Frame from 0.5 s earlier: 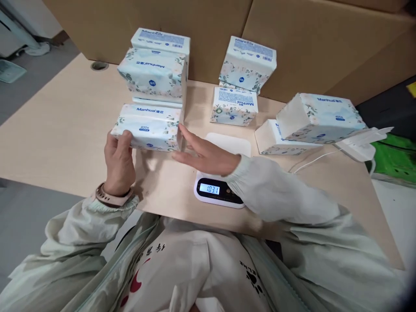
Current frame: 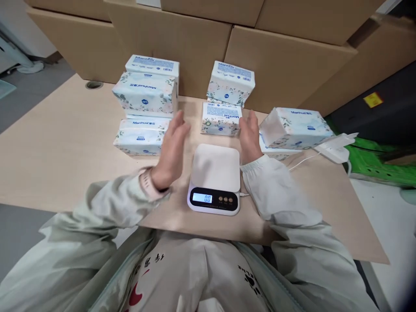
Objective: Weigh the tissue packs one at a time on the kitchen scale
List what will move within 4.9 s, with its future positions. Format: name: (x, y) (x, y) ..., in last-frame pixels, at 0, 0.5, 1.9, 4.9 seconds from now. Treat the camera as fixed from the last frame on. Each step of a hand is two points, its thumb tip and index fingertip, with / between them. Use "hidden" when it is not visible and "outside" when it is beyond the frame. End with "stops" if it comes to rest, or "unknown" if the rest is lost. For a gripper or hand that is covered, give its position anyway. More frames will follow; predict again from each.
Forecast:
Manhua floral tissue pack: (221, 119) (224, 129) (126, 120) (126, 120)
Manhua floral tissue pack: (231, 83) (231, 83) (231, 83) (231, 103)
left hand: (186, 123)/(183, 109) (197, 143)/(205, 125) (174, 166)/(184, 149) (209, 104)/(219, 102)

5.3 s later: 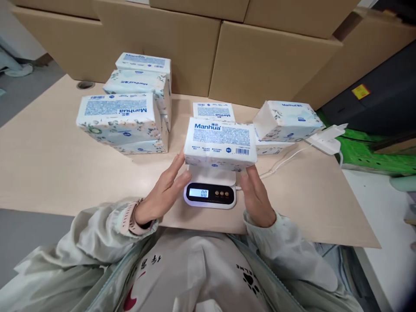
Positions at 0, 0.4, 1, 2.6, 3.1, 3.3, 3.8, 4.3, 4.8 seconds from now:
Manhua floral tissue pack: (220, 145) (218, 152) (218, 152) hidden (213, 115) stops
Manhua floral tissue pack: (214, 112) (214, 112) (214, 112) (214, 112) (218, 113) (221, 114) (230, 118) (217, 155) (217, 155)
left hand: (191, 175)/(196, 145) (180, 171)/(181, 145) (169, 166)/(178, 143) unknown
right hand: (241, 176)/(238, 148) (256, 179)/(255, 157) (294, 183)/(276, 163) unknown

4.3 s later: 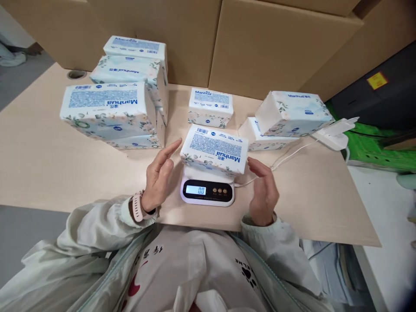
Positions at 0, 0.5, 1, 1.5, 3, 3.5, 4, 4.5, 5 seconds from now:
Manhua floral tissue pack: (211, 107) (211, 107) (211, 107) (211, 107) (210, 99) stops
Manhua floral tissue pack: (214, 152) (214, 152) (214, 152) (214, 152) (214, 68) stops
Manhua floral tissue pack: (294, 114) (294, 114) (294, 114) (294, 114) (294, 114) (294, 114) (228, 133) (212, 147) (212, 147)
left hand: (171, 159)/(178, 142) (158, 153)/(170, 137) (160, 153)/(173, 139) (161, 151)/(174, 140) (197, 71)/(201, 81) unknown
right hand: (258, 179)/(252, 161) (285, 178)/(264, 164) (287, 180)/(264, 167) (284, 179)/(257, 173) unknown

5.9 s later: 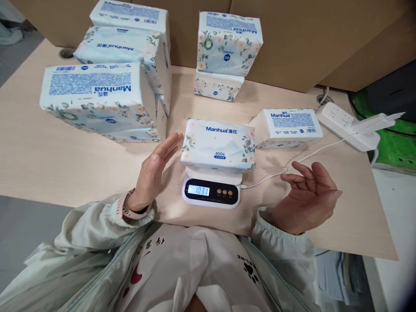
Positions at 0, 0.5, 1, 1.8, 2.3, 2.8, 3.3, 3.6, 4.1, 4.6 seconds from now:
Manhua floral tissue pack: (218, 145) (218, 145) (218, 145) (219, 91) (216, 108) stops
Manhua floral tissue pack: (287, 127) (287, 127) (287, 127) (287, 127) (287, 127) (290, 117) (220, 147) stops
left hand: (152, 151)/(178, 135) (154, 148)/(179, 137) (151, 146)/(177, 145) unknown
right hand: (337, 186)/(314, 165) (337, 186)/(312, 165) (324, 180)/(281, 176) (232, 105)/(229, 97) unknown

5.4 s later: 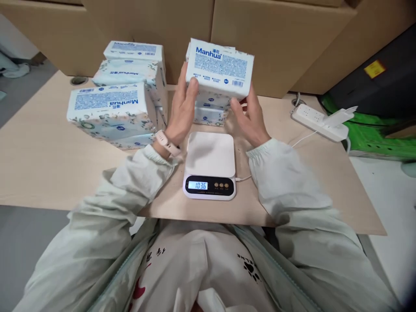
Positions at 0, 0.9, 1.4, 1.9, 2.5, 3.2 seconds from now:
Manhua floral tissue pack: (112, 110) (115, 108) (212, 141) (258, 110) stops
Manhua floral tissue pack: (218, 72) (212, 83) stops
left hand: (196, 79)/(195, 63) (50, 123)/(106, 109) (185, 162)/(188, 132) (160, 145)/(170, 130) (160, 142)/(174, 144) (158, 141)/(174, 147)

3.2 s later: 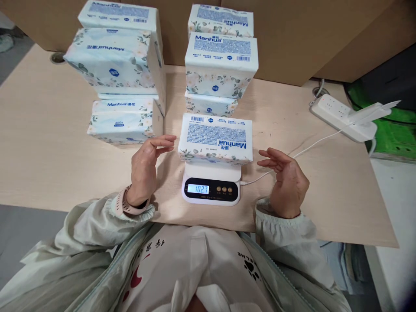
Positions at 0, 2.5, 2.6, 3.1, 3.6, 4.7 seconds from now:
Manhua floral tissue pack: (124, 120) (133, 118) (161, 114) (219, 134) stops
left hand: (150, 143)/(171, 149) (65, 151)/(121, 135) (83, 163)/(137, 134) (165, 142)/(180, 132) (136, 124)/(153, 134) (139, 127)/(155, 140)
right hand: (291, 161)/(268, 151) (162, 131)/(156, 106) (209, 155)/(198, 110) (279, 158)/(267, 139) (314, 156)/(297, 138) (304, 154)/(290, 138)

